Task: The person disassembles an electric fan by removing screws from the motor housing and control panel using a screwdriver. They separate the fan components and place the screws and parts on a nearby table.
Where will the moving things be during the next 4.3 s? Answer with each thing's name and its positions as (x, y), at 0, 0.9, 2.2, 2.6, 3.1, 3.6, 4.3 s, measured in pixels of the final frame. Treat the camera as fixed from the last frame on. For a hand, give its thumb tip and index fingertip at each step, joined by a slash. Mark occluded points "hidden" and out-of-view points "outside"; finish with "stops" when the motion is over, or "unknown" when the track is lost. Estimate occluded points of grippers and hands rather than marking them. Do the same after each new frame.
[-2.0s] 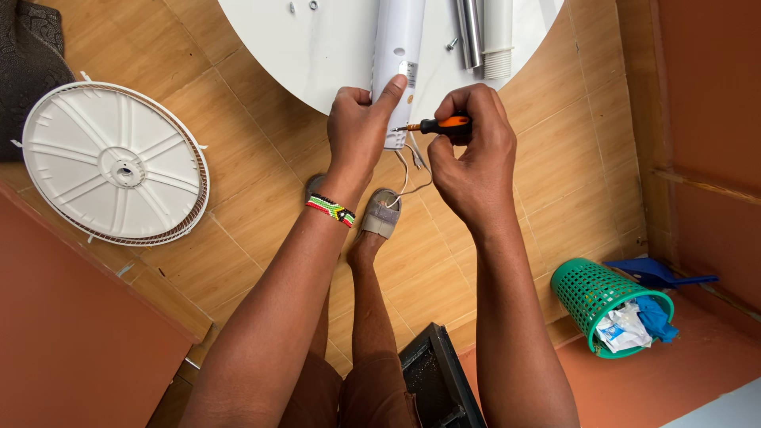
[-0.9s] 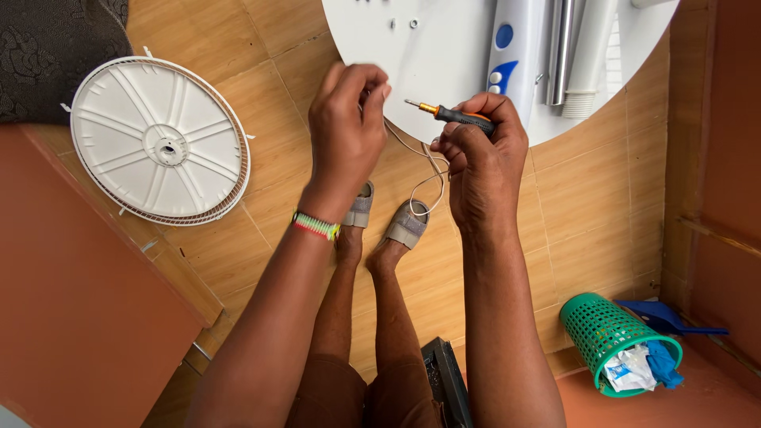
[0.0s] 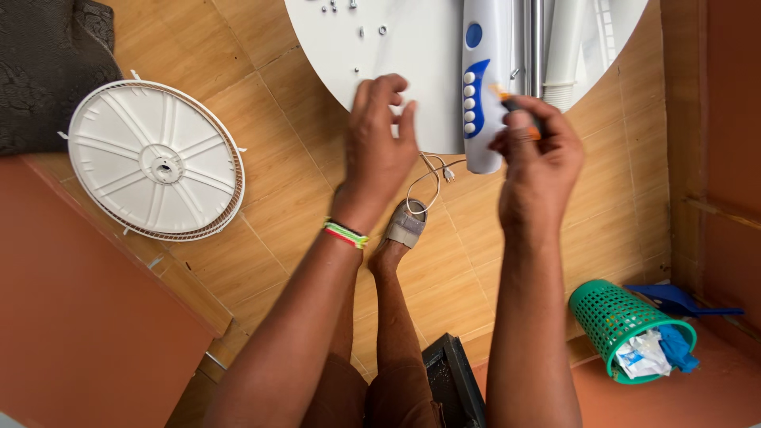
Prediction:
orange and black screwdriver: (518, 111) (509, 112) (491, 103) (488, 107) (490, 108) (492, 110) (507, 111)
white fan control panel housing: (486, 69) (543, 87) (521, 54) (517, 57) (514, 65) (512, 70) (505, 70)
left hand: (411, 104)/(404, 85) (469, 53)/(480, 81) (470, 56)/(478, 84) (473, 59)/(480, 83) (471, 62)/(473, 88) (480, 64)/(482, 88) (481, 61)/(479, 85)
right hand: (514, 116)/(518, 100) (533, 113)/(510, 121) (499, 120)/(485, 101) (487, 102)/(505, 97) (481, 113)/(507, 113) (492, 108)/(512, 106) (502, 109)/(513, 97)

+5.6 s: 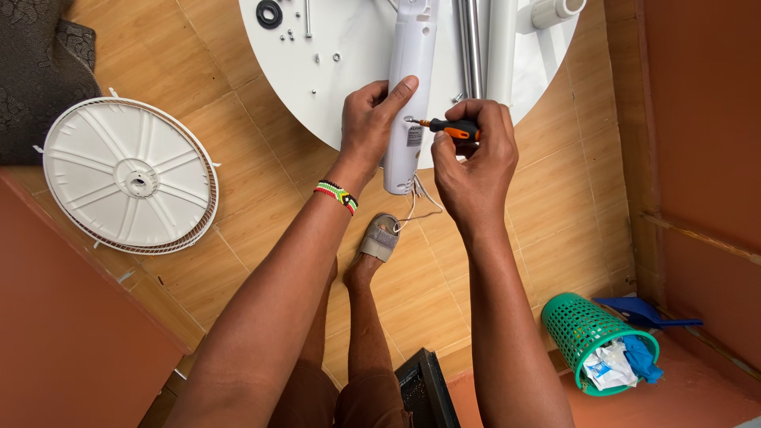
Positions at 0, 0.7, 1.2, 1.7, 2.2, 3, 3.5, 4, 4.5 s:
orange and black screwdriver: (447, 126) (468, 129) (380, 133) (390, 129) (412, 132) (505, 107) (518, 131) (479, 120) (460, 110)
white fan control panel housing: (409, 86) (418, 91) (419, 88) (419, 88) (419, 88) (461, 121) (466, 146) (454, 153) (451, 149)
small silver screw: (408, 119) (417, 116) (335, 127) (327, 96) (361, 139) stops
left hand: (414, 79)/(408, 112) (395, 90)/(387, 74) (329, 127)/(333, 119) (320, 95)/(327, 85) (311, 105)/(314, 88) (475, 75)/(428, 62) (433, 81)/(458, 103) (425, 88)/(460, 104) (429, 86)/(453, 108)
right hand: (445, 131)/(454, 117) (470, 132)/(480, 117) (390, 138)/(392, 123) (399, 134)/(404, 120) (416, 141)/(426, 124) (531, 112)/(497, 111) (513, 129)/(524, 125) (471, 126)/(483, 110) (478, 126)/(461, 105)

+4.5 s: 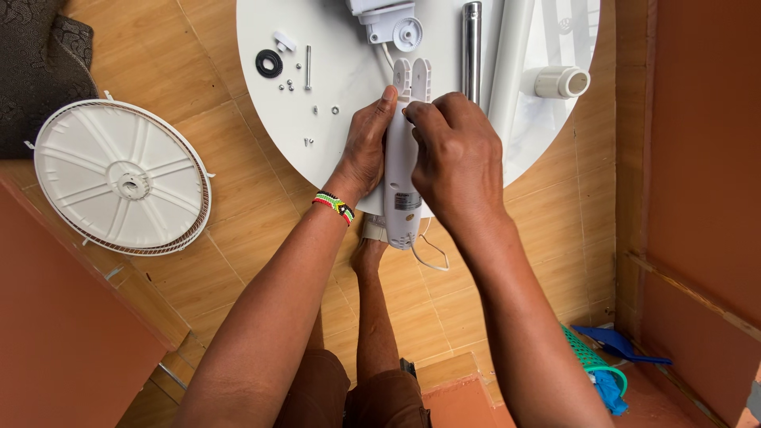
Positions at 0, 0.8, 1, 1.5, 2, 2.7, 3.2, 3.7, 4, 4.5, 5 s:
orange and black screwdriver: (411, 114) (427, 119) (431, 120) (426, 114) (443, 119) (431, 115) (429, 116) (428, 119) (434, 118) (453, 126) (465, 139)
left hand: (386, 87)/(415, 112) (388, 89)/(412, 118) (389, 91)/(416, 115) (393, 88)/(408, 119) (396, 88)/(419, 114) (396, 88)/(412, 120) (391, 88)/(413, 115) (390, 84)/(411, 113) (389, 87)/(413, 111) (401, 87)/(411, 116) (396, 93)/(391, 94)
right hand: (430, 133)/(412, 110) (426, 133)/(418, 109) (406, 117)/(439, 109) (407, 116)/(427, 111) (419, 116)/(454, 106) (425, 114)/(437, 111) (423, 116)/(439, 100) (427, 123)/(436, 98) (427, 111)/(447, 101) (447, 130)/(466, 106) (457, 143)/(476, 121)

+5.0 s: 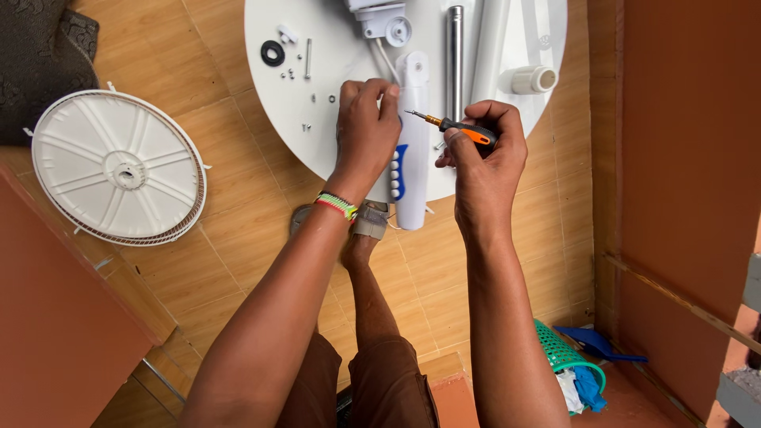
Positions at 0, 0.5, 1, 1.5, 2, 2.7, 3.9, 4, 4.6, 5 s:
orange and black screwdriver: (458, 127) (349, 116) (342, 114) (426, 122) (459, 111) (446, 93) (426, 81) (426, 82) (429, 83) (429, 88)
white fan control panel housing: (411, 143) (413, 87) (413, 87) (413, 87) (409, 136) (397, 123) stops
small silver screw: (409, 112) (318, 106) (309, 107) (302, 108) (295, 109) stops
left hand: (395, 86)/(390, 89) (304, 102)/(308, 97) (283, 97)/(287, 93) (341, 128)/(341, 106) (406, 97)/(405, 101) (394, 99)/(402, 74) (396, 103)/(402, 79) stops
right hand: (451, 130)/(468, 110) (356, 122)/(362, 103) (345, 116)/(355, 99) (426, 124)/(425, 118) (475, 118)/(450, 124) (442, 100)/(455, 85) (421, 86)/(436, 81) (422, 102)/(424, 83) (426, 89)/(437, 64) (431, 100)/(427, 85)

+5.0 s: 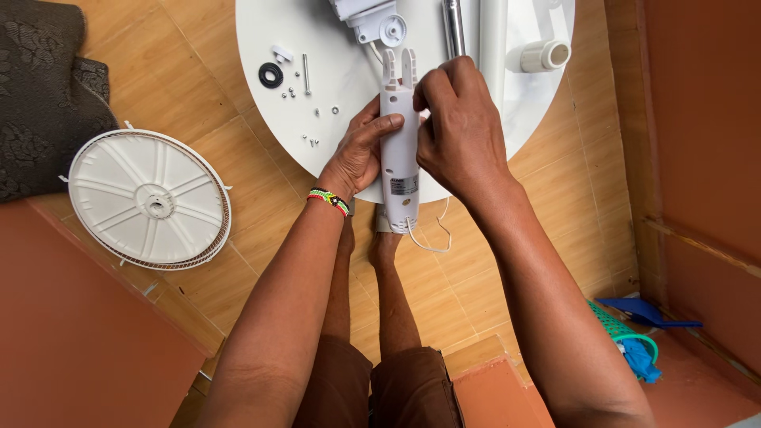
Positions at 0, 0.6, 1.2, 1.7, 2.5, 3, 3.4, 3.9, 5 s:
orange and black screwdriver: (428, 102) (430, 108) (429, 101) (433, 101) (432, 100) (441, 105) (426, 97) (432, 100) (342, 153)
small silver screw: hidden hidden hidden hidden hidden hidden hidden (407, 93) (316, 142)
left hand: (397, 119)/(407, 90) (396, 118)/(408, 95) (395, 116)/(406, 91) (393, 117)/(402, 91) (397, 117)/(390, 93) (400, 116)/(394, 98) (397, 113)/(393, 96) (396, 113)/(391, 96) (297, 152)/(297, 142)
right hand: (433, 113)/(425, 100) (434, 115)/(424, 102) (418, 96)/(442, 69) (427, 106)/(439, 80) (442, 109)/(436, 93) (440, 112)/(446, 96) (420, 104)/(429, 84) (442, 112)/(437, 97) (352, 150)/(350, 150)

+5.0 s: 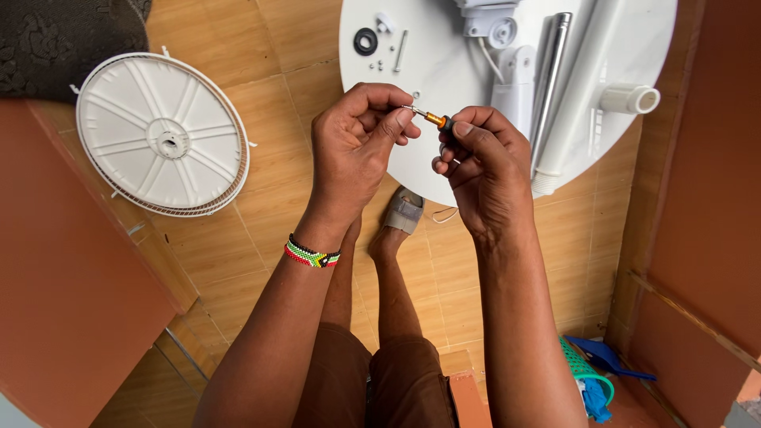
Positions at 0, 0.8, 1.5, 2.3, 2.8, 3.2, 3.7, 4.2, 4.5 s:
orange and black screwdriver: (449, 125) (426, 121) (522, 146) (558, 159) (523, 167) (516, 153) (510, 150) (515, 156) (509, 150)
white fan control panel housing: (512, 105) (512, 105) (512, 105) (526, 130) (526, 127) (521, 121) (512, 120) (509, 125) (507, 124)
small silver screw: (408, 108) (388, 95) (375, 86) stops
left hand: (410, 110)/(410, 100) (356, 102)/(364, 97) (436, 154)/(433, 136) (487, 144)/(487, 127) (487, 147)/(491, 125) (482, 144)/(486, 121) (477, 143)/(484, 122) stops
right hand: (463, 124)/(457, 124) (430, 120)/(433, 117) (523, 144)/(526, 140) (566, 153)/(559, 157) (512, 164)/(524, 163) (508, 156)/(522, 159) (515, 149)/(530, 159) (507, 151)/(525, 136) (510, 158)/(517, 151)

